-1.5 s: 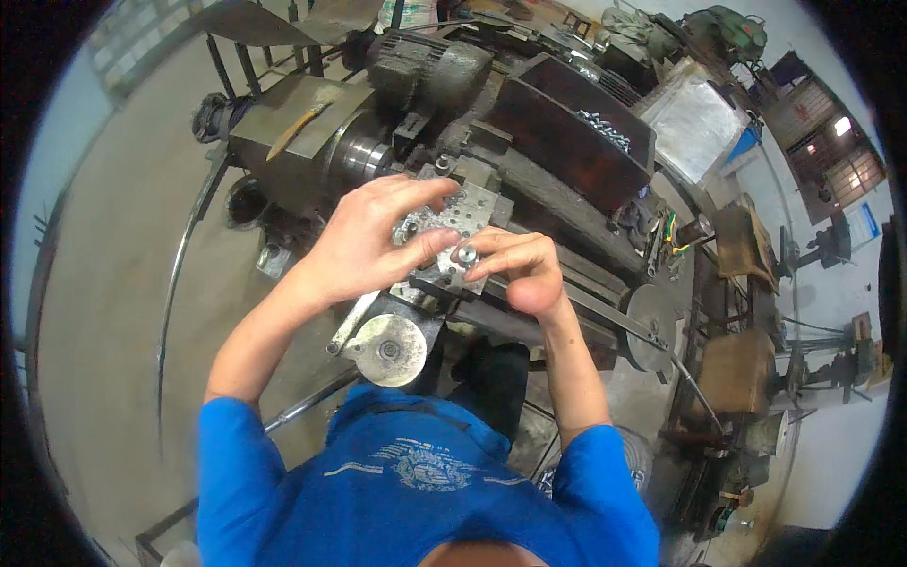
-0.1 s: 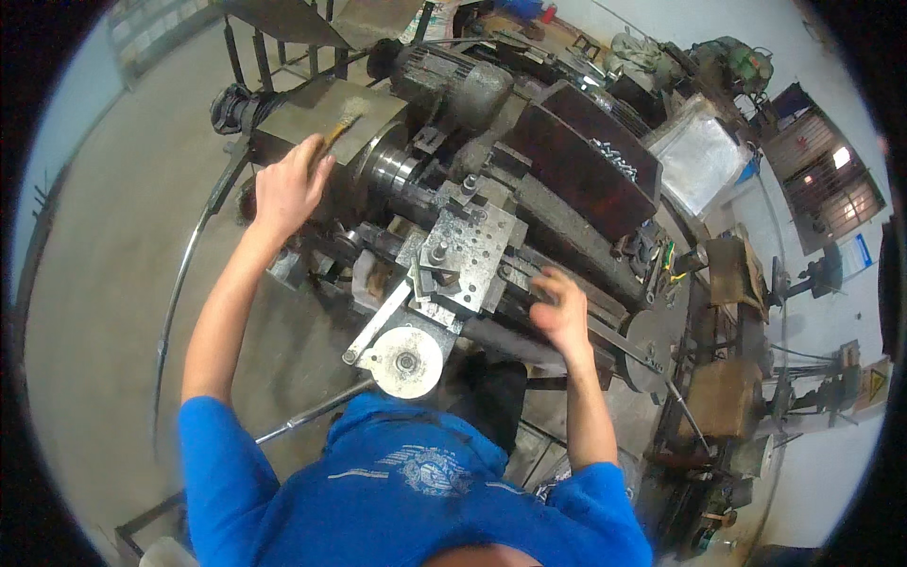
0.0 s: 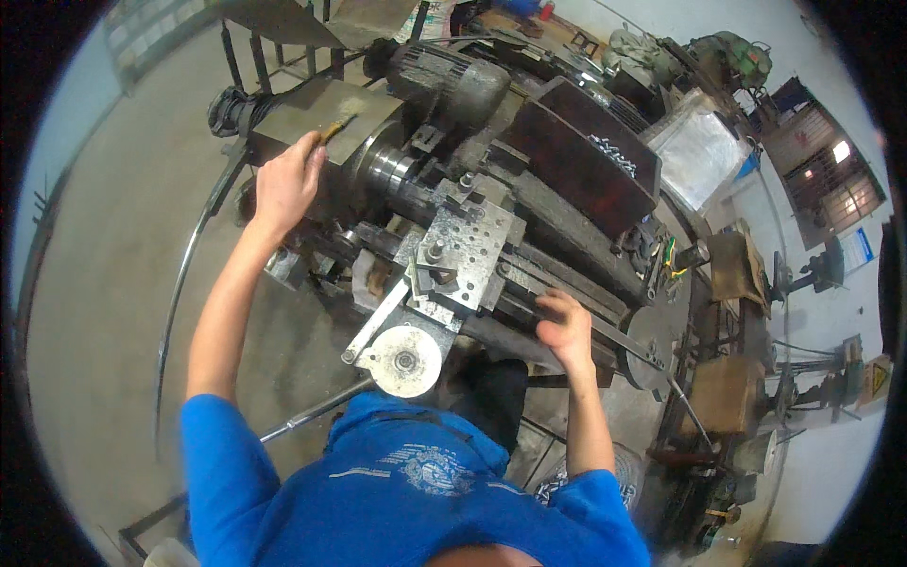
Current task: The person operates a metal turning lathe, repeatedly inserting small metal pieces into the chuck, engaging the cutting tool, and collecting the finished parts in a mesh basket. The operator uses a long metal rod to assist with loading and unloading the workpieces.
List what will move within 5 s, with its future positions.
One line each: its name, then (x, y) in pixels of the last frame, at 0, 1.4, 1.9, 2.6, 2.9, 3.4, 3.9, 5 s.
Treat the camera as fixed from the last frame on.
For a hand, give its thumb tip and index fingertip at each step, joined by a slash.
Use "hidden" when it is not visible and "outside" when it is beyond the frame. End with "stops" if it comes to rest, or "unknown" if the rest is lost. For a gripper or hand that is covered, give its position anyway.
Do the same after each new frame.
small metal cylinder: hidden hidden hidden (577, 464) (579, 386) (520, 344) (440, 292) (414, 187)
left hand: (323, 151)/(318, 137) (320, 144)/(317, 128) (257, 120)/(256, 94) (288, 170)/(290, 141) (504, 360)/(524, 337) (517, 361)/(494, 371) (418, 277)/(412, 324) (170, 336)/(169, 329)
right hand: (541, 327)/(542, 299) (603, 419)/(612, 399) (561, 498)/(567, 486) (570, 470)/(569, 463) (606, 440)/(582, 396) (555, 392)/(522, 359) (468, 332)/(434, 309) (427, 204)/(412, 189)

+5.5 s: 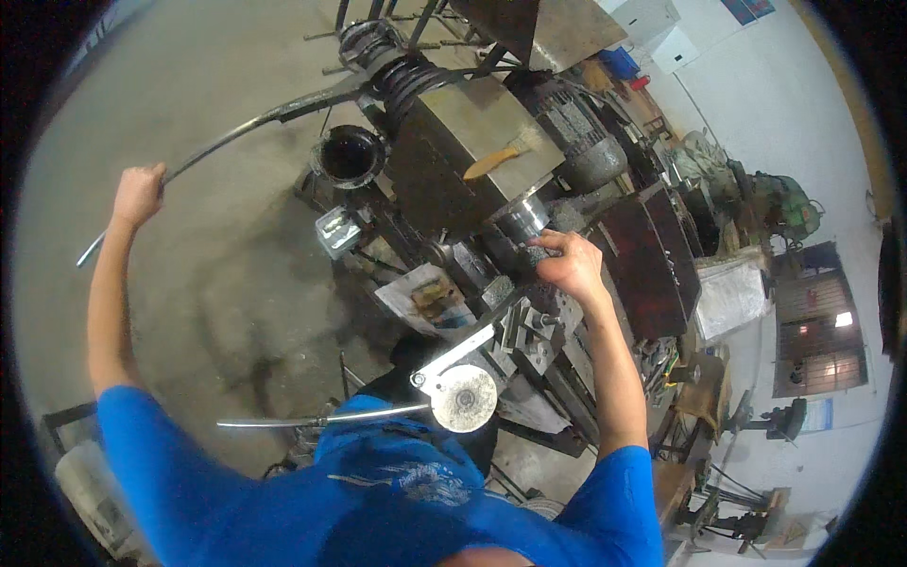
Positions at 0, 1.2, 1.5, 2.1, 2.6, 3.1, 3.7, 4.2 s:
small metal cylinder: (539, 237) (518, 224) stops
long steel chuck lever: (203, 152) (220, 135) stops
steel cross-slide lever with brass disc: (323, 420) (323, 420) (323, 420) (329, 397) (339, 396) (339, 398) (326, 406) (328, 410)
steel carriage lever with large disc: (633, 494) (633, 494) (630, 493) (601, 505) (578, 505) (575, 506) (549, 521) (548, 523)
lathe carriage with perforated tool plate: (546, 323) (546, 323) (546, 323) (565, 325) (570, 330) (573, 332) (546, 307) (536, 303)
left hand: (152, 186)/(154, 178) (314, 210)/(318, 199) (290, 249)/(295, 232) (336, 413)/(341, 395) (348, 406)/(353, 399) (350, 410)/(354, 401) (359, 409)/(363, 402) (361, 415)/(365, 410)
right hand: (544, 268)/(536, 242) (614, 471)/(621, 456) (623, 488)/(636, 478) (597, 507)/(600, 508) (569, 508)/(573, 512) (564, 508)/(570, 510) outside outside

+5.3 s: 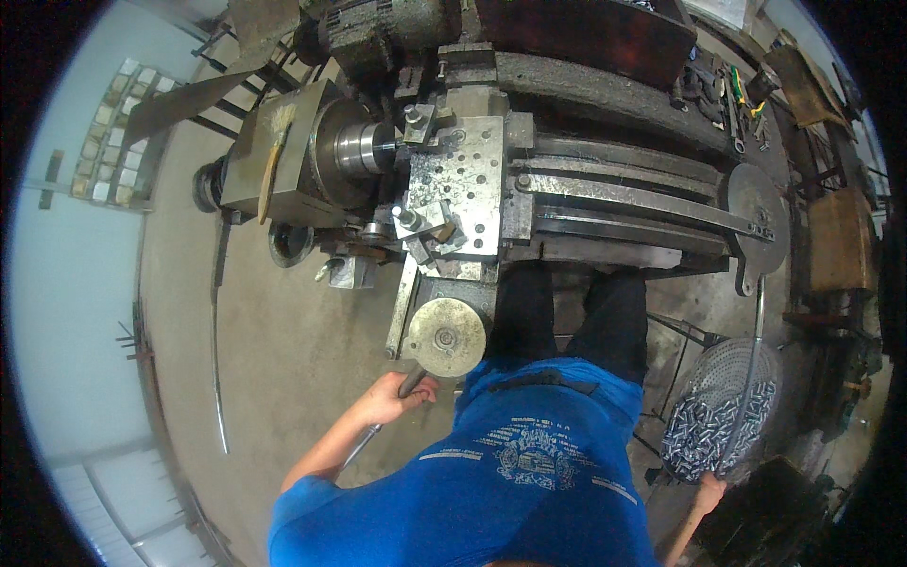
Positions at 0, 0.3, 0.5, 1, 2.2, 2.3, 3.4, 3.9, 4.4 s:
steel carriage lever with large disc: (751, 374) (749, 374) (749, 374) (748, 375) (745, 376) (745, 376) (800, 317) (815, 290) (814, 322)
left hand: (424, 398)/(436, 386) (425, 397)/(435, 387) (427, 397)/(435, 388) (424, 398)/(435, 386) (428, 398)/(436, 387) (427, 398)/(435, 387) (416, 399)/(415, 387) (374, 350)/(376, 340) (349, 257)/(342, 261)
right hand: (703, 477)/(713, 480) (702, 476)/(711, 481) (702, 477)/(708, 483) (698, 481)/(700, 479) (690, 480)/(695, 488) (689, 480)/(694, 487) (794, 322)/(805, 314) (800, 296)/(822, 286) (724, 342)/(730, 330)

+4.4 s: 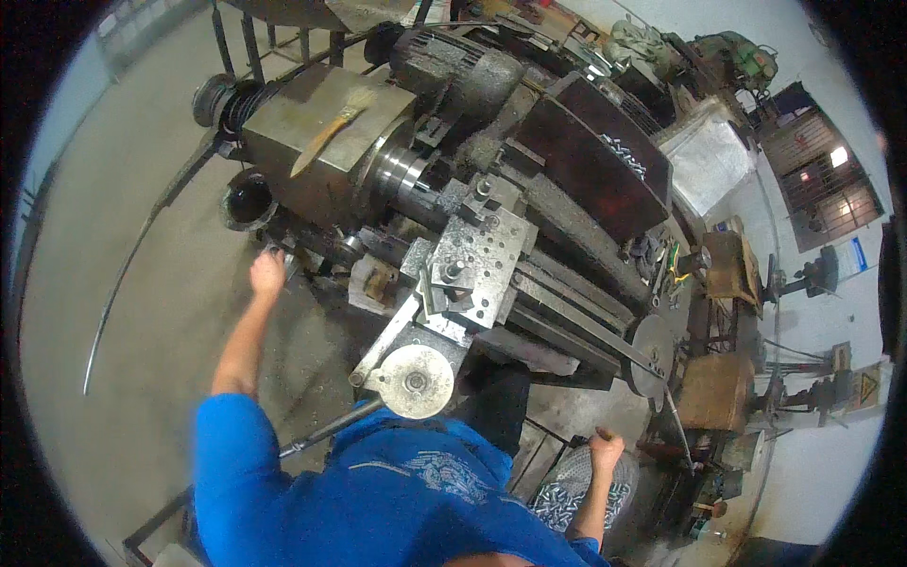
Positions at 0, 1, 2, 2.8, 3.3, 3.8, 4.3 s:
small metal cylinder: (422, 186) (422, 185) (490, 271) (538, 280) (526, 280) (581, 219) hidden
long steel chuck lever: (132, 255) (145, 272) (169, 288) stops
left hand: (282, 254)/(272, 253) (134, 287)/(135, 303) (417, 289)/(410, 224) (390, 229)/(392, 194) (481, 299)/(525, 264) (332, 254)/(337, 240) (319, 159)/(312, 137)
right hand: (597, 437)/(602, 429) (437, 191)/(428, 185) (510, 345)/(477, 283) (551, 331)/(525, 293) (542, 332)/(516, 287) (585, 254)/(576, 221) (562, 282)/(565, 236)

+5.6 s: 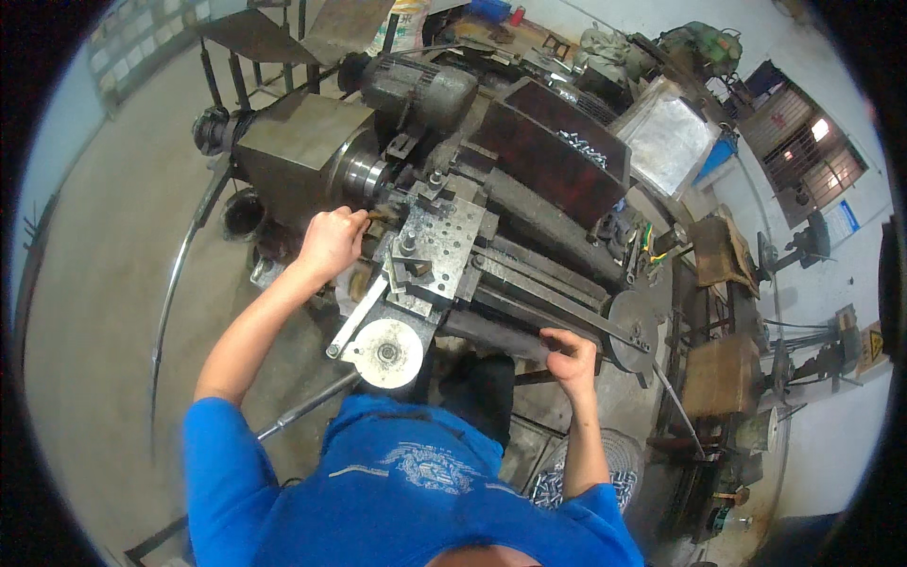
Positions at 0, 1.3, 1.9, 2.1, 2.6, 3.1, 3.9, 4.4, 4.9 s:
wooden-handled brush: (371, 215) hidden hidden hidden hidden (306, 141) stops
small metal cylinder: hidden hidden hidden hidden (570, 472) (559, 377) (420, 231) (389, 192) (383, 192)
left hand: (365, 222)/(364, 217) (237, 160)/(235, 135) (270, 193)/(276, 170) (275, 203)/(279, 185) (279, 218)/(285, 200) (505, 356)/(513, 340) (384, 237)/(381, 242) (170, 315)/(165, 304) (166, 340)/(160, 336)
right hand: (552, 356)/(546, 331) (604, 469)/(608, 467) (560, 486)/(562, 487) (556, 484)/(560, 483) (563, 476)/(567, 474) (554, 427)/(547, 387) (447, 264)/(429, 244) (403, 200)/(398, 192) (400, 204)/(392, 192)

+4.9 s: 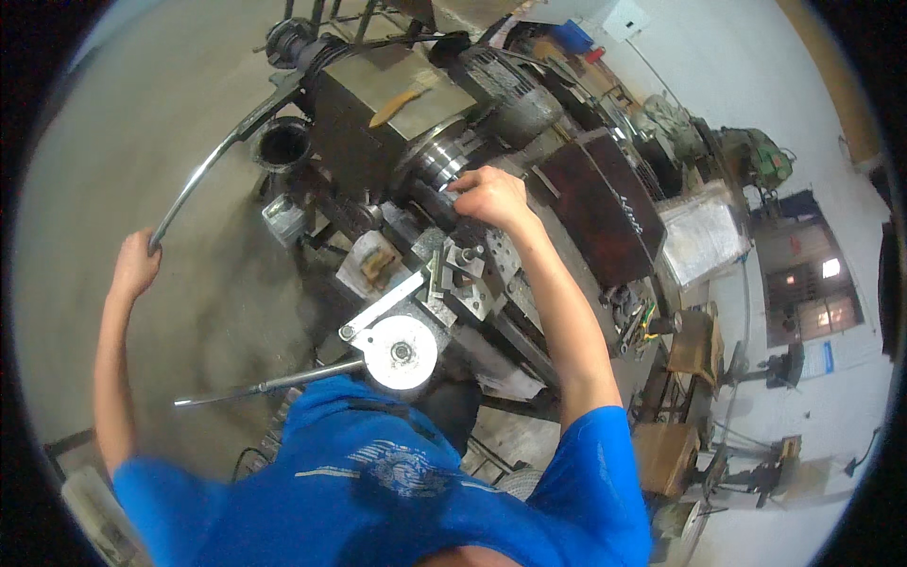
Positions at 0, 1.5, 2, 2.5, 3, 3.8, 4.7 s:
long steel chuck lever: (188, 189) (171, 138) stops
steel cross-slide lever with brass disc: (269, 384) (269, 384) (269, 384) (280, 368) (278, 366) (264, 373) (274, 380)
steel carriage lever with large disc: (623, 478) (623, 478) (617, 470) (592, 485) (569, 483) (542, 501) (546, 504)
lathe carriage with perforated tool plate: (486, 276) (486, 276) (486, 276) (500, 270) (497, 270) (487, 262) (479, 256)
left hand: (155, 248)/(151, 241) (264, 196)/(264, 191) (259, 321)/(263, 305) (308, 387)/(308, 371) (305, 380)/(308, 369) (313, 376)/(317, 366) (318, 380)/(321, 380)
right hand: (461, 207)/(455, 189) (594, 407)/(599, 388) (609, 475)/(621, 466) (585, 488)/(589, 491) (554, 493)/(559, 495) (500, 558)/(503, 564) outside

